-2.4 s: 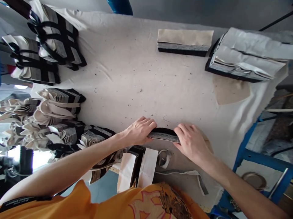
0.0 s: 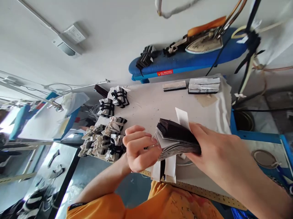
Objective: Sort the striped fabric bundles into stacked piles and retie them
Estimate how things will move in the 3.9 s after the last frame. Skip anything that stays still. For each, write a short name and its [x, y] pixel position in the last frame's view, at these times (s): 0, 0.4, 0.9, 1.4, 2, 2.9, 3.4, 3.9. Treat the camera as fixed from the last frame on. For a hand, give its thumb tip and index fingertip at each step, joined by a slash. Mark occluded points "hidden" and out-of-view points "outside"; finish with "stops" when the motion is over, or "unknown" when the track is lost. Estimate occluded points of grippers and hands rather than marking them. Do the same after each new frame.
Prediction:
stack of beige and grey fabric strips: [176, 148] [122, 177] [48, 212] outside outside outside outside outside
stack of black fabric strips: [176, 131] [126, 155] [47, 180] outside [6, 201] [150, 198] [167, 208] [170, 206]
left hand: [172, 143]/[174, 136] [109, 175]/[104, 188] outside/[31, 217] outside outside [137, 216]/outside outside outside
right hand: [192, 140]/[184, 134] [133, 175]/[141, 154] [70, 200]/[75, 182] outside/[42, 197] outside/[58, 206] outside/[147, 201] outside/[160, 210] outside/[166, 200]

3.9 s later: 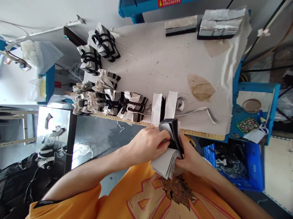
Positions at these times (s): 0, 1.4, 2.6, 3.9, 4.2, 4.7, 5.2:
stack of beige and grey fabric strips: [168, 162] [169, 158] [175, 156] [177, 158] [178, 160] [181, 159] [193, 159]
stack of black fabric strips: [172, 133] [171, 136] [175, 134] [176, 137] [176, 137] [175, 136] [184, 138]
left hand: [166, 140]/[166, 143] [162, 140]/[168, 140] [167, 136]/[170, 135] [169, 140]/[174, 137] [164, 132]/[166, 135] [150, 108]/[153, 103] [187, 144]/[190, 136]
right hand: [172, 158]/[167, 131] [175, 161]/[168, 127] [180, 157]/[173, 125] [182, 159]/[175, 128] [183, 160]/[175, 129] [185, 159]/[177, 129] [200, 160]/[185, 134]

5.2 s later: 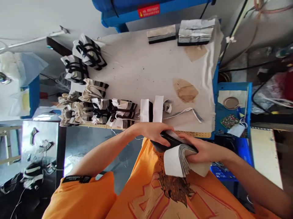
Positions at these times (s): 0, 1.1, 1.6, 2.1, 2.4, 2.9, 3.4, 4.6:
stack of beige and grey fabric strips: [179, 160] [183, 82] [185, 81] [195, 88] [190, 99] [189, 98] [187, 100] [185, 97]
stack of black fabric strips: [170, 141] [171, 83] [175, 82] [181, 81] stops
left hand: [171, 147]/[176, 138] [173, 77]/[172, 76] [183, 81]/[179, 77] [188, 87]/[191, 87] [181, 97]/[184, 95] [182, 98]/[182, 99] [181, 100]/[186, 95] [185, 85]/[191, 78]
right hand: [185, 161]/[172, 136] [186, 79]/[186, 80] [192, 82]/[194, 78] [194, 90]/[194, 81] [194, 101]/[193, 101] [197, 100]/[193, 100] [195, 104]/[191, 97] [197, 85]/[198, 83]

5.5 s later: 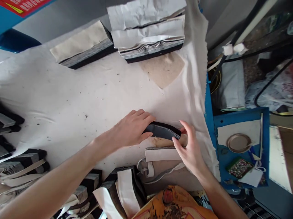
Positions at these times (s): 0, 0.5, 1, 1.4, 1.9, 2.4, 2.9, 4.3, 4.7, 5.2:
stack of beige and grey fabric strips: [165, 154] [165, 154] [165, 154] [165, 154] [165, 154] [165, 154] [165, 154] [170, 150] [156, 141] [156, 131]
stack of black fabric strips: [161, 130] [156, 130] [154, 127] [155, 124] stops
left hand: [151, 132]/[153, 122] [138, 131]/[138, 126] [138, 128]/[135, 125] [139, 124]/[136, 122] [125, 125]/[123, 122] [132, 137]/[132, 139] [125, 139]/[125, 135] [151, 150]/[153, 144] [133, 137]/[133, 128] [131, 123]/[130, 118]
right hand: [176, 136]/[179, 121] [176, 136]/[183, 118] [177, 131]/[186, 111] [177, 124]/[181, 107] [180, 131]/[178, 119] [170, 140]/[163, 131] [178, 144]/[172, 138] [186, 150]/[182, 146] [182, 137]/[175, 125] [176, 123]/[172, 115]

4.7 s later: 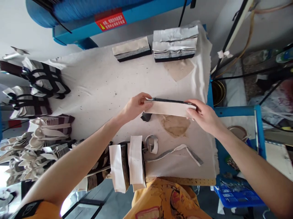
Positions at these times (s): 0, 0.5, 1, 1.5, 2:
stack of beige and grey fabric strips: [168, 108] [169, 103] [172, 129] [170, 129] [170, 129]
left hand: [152, 104]/[151, 100] [151, 96]/[151, 94] [156, 125]/[156, 121] [149, 108]/[147, 110] [147, 110]/[145, 115]
right hand: [187, 109]/[183, 103] [184, 101]/[181, 99] [187, 129]/[184, 126] [175, 118]/[171, 106] [176, 118]/[172, 107]

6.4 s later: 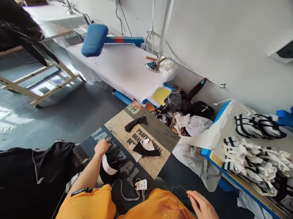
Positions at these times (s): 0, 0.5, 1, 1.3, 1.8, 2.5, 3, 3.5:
small black thread snips: [108, 141] [164, 201] outside hidden hidden outside outside outside
right hand: [192, 199]/[185, 195] [200, 207]/[192, 201] outside unknown

